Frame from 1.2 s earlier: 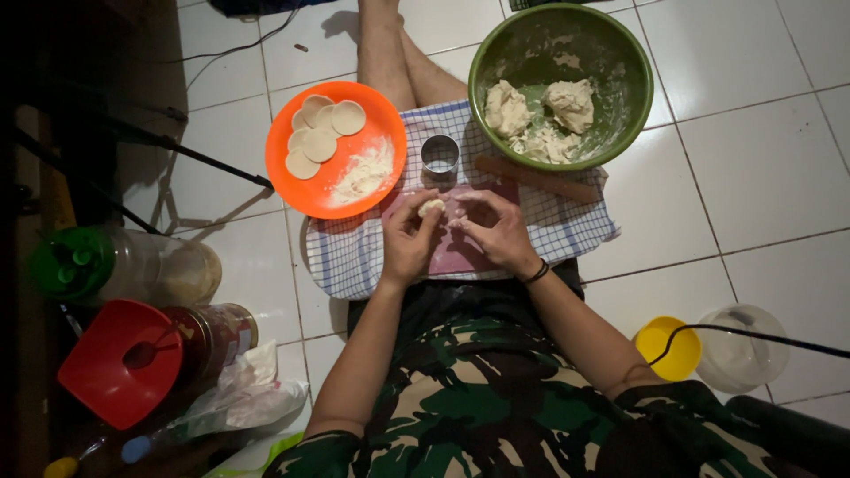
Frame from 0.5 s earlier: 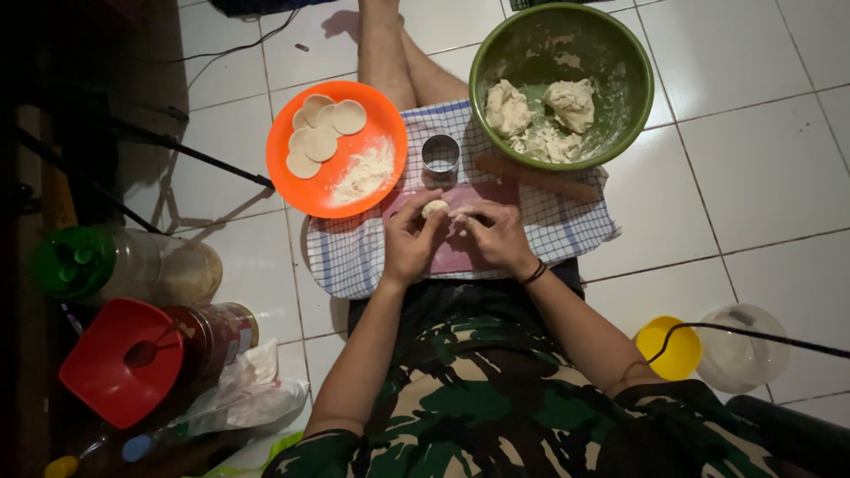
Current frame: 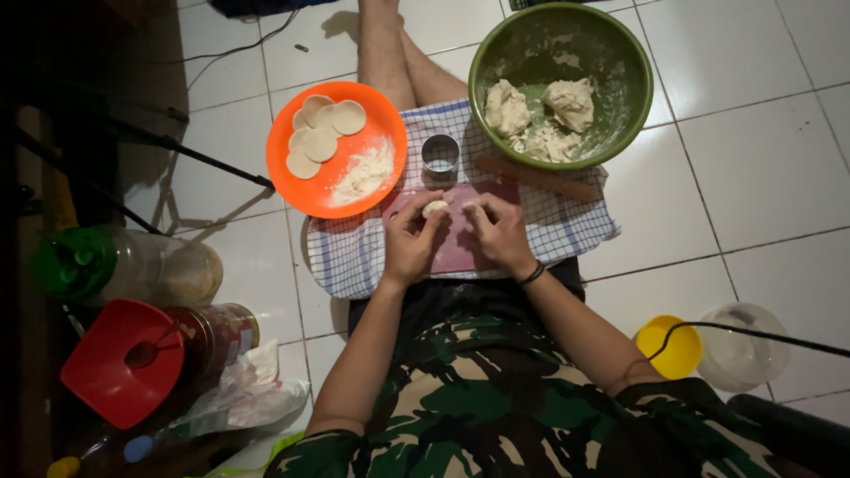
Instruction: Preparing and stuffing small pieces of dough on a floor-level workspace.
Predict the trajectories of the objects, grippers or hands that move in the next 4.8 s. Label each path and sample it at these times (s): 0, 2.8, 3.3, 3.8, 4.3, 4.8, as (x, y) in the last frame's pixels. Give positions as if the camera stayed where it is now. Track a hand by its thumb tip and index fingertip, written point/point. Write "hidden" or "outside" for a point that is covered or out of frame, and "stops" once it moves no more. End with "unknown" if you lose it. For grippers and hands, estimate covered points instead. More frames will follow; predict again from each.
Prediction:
small piece of white dough: (436, 208) hidden hidden (409, 221) stops
left hand: (444, 210)/(441, 190) (847, 266)/outside (827, 232)/(808, 99) (433, 221)/(421, 180) (429, 218)/(403, 183) (423, 218)/(423, 202)

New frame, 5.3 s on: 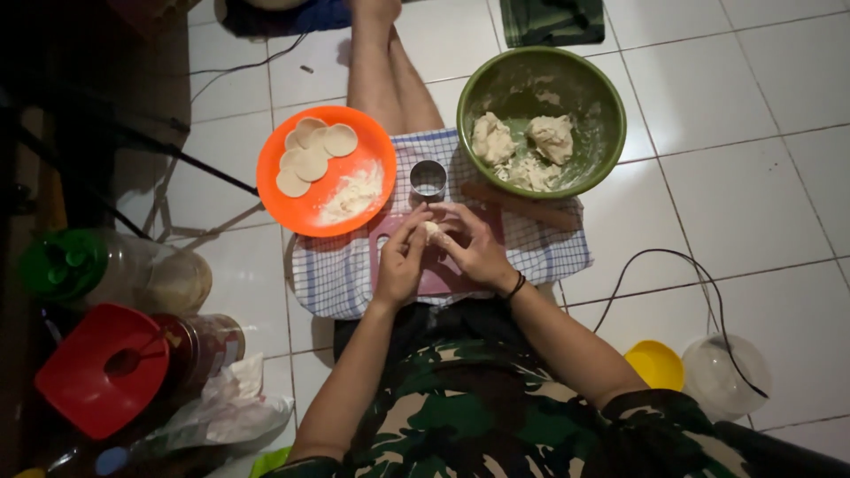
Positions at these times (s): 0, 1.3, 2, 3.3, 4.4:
left hand: (425, 231)/(435, 215) (424, 229)/(425, 211) (425, 229)/(423, 210) (422, 231)/(418, 207) (421, 229)/(412, 206)

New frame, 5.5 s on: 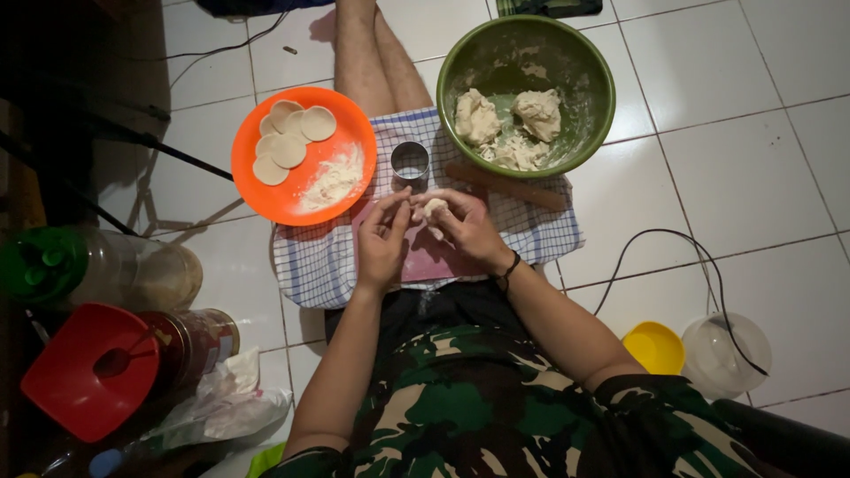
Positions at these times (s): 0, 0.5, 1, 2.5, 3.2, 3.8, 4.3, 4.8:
right hand: (428, 206)/(413, 198) (427, 207)/(421, 192) (431, 203)/(417, 196) (429, 209)/(422, 202) (434, 207)/(432, 191) (441, 191)/(426, 202) (423, 211)/(414, 193) (421, 220)/(415, 206)

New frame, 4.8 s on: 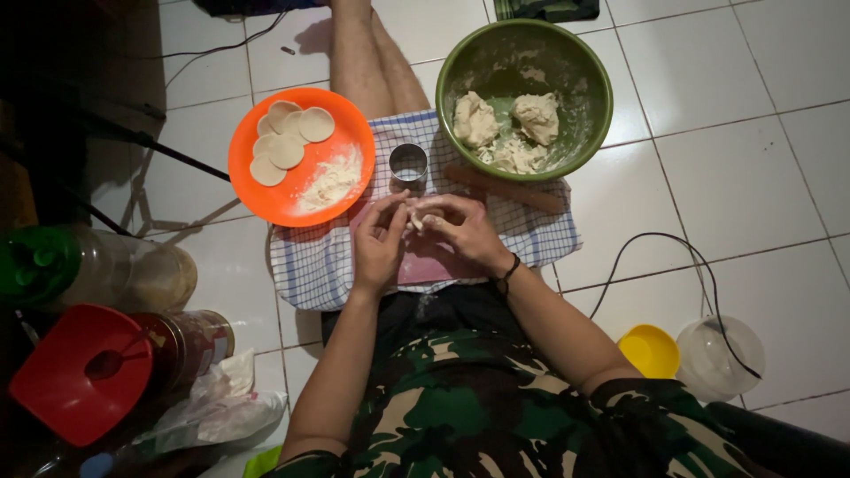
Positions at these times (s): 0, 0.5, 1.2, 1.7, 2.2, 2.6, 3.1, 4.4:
left hand: (407, 211)/(409, 193) (410, 210)/(410, 194) (412, 213)/(406, 207) (404, 208)/(403, 204) (409, 214)/(407, 198) (413, 224)/(414, 207) (411, 218)/(426, 214) (410, 221)/(414, 206)
right hand: (421, 223)/(414, 209) (412, 230)/(409, 204) (413, 230)/(429, 167) (422, 219)/(436, 171) (410, 239)/(412, 190) (407, 244)/(404, 198) (415, 241)/(411, 190) (415, 230)/(417, 191)

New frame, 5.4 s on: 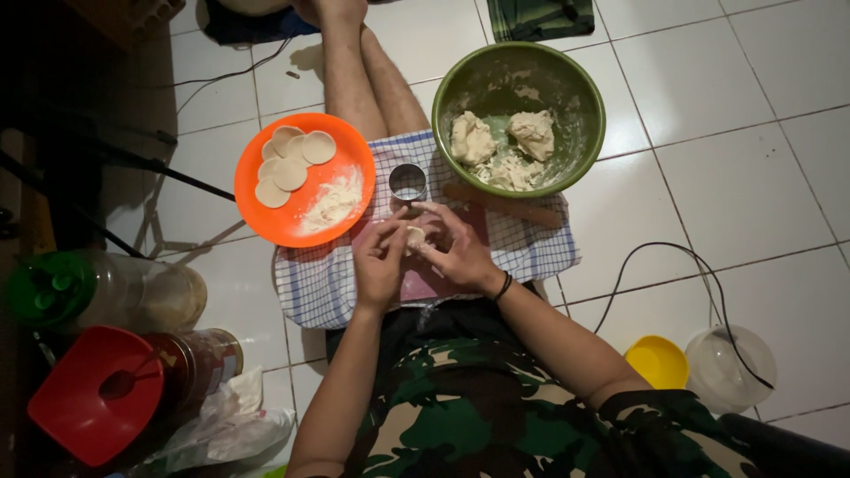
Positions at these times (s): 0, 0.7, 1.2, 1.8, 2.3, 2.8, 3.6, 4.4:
small piece of white dough: (414, 238) (413, 240) (412, 241) (407, 231) (410, 242) (410, 240) (420, 218) (411, 223)
left hand: (407, 230)/(409, 219) (408, 228)/(409, 224) (404, 229)/(412, 211) (402, 229)/(407, 211) (401, 229)/(413, 215) (405, 227)/(418, 210) (422, 238)/(408, 199) (413, 232)/(400, 210)
right hand: (414, 248)/(414, 203) (409, 252)/(410, 203) (407, 248)/(402, 201) (414, 242)/(415, 194) (406, 257)/(401, 205) (414, 246)/(409, 197) (433, 221)/(431, 193) (416, 236)/(417, 212)

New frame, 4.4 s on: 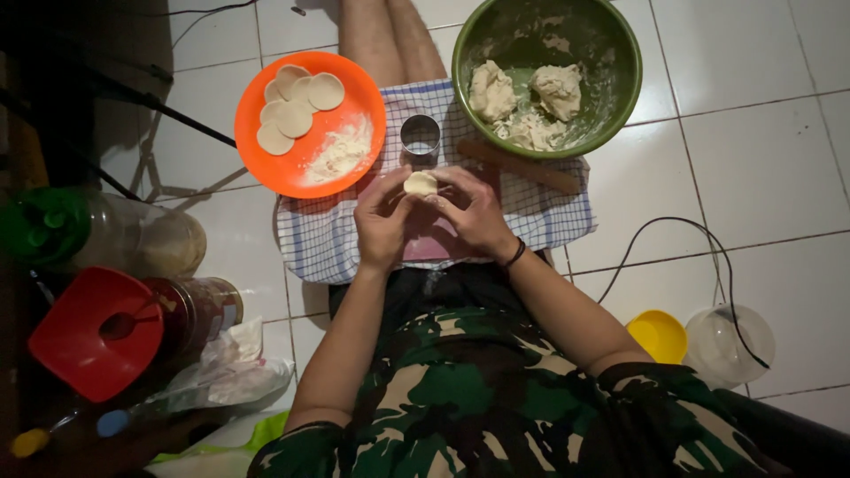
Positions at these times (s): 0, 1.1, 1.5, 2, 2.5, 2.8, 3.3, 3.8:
left hand: (423, 195)/(409, 170) (416, 187)/(405, 173) (411, 179)/(408, 175) (409, 180)/(405, 171) (418, 187)/(415, 184) (420, 195)/(413, 182) (412, 193)/(405, 184) (427, 196)/(422, 186)
right hand: (426, 199)/(428, 173) (424, 199)/(424, 180) (424, 188)/(424, 177) (422, 199)/(423, 182) (427, 195)/(424, 189) (437, 187)/(430, 181) (433, 194)/(428, 193) (429, 193)/(426, 191)

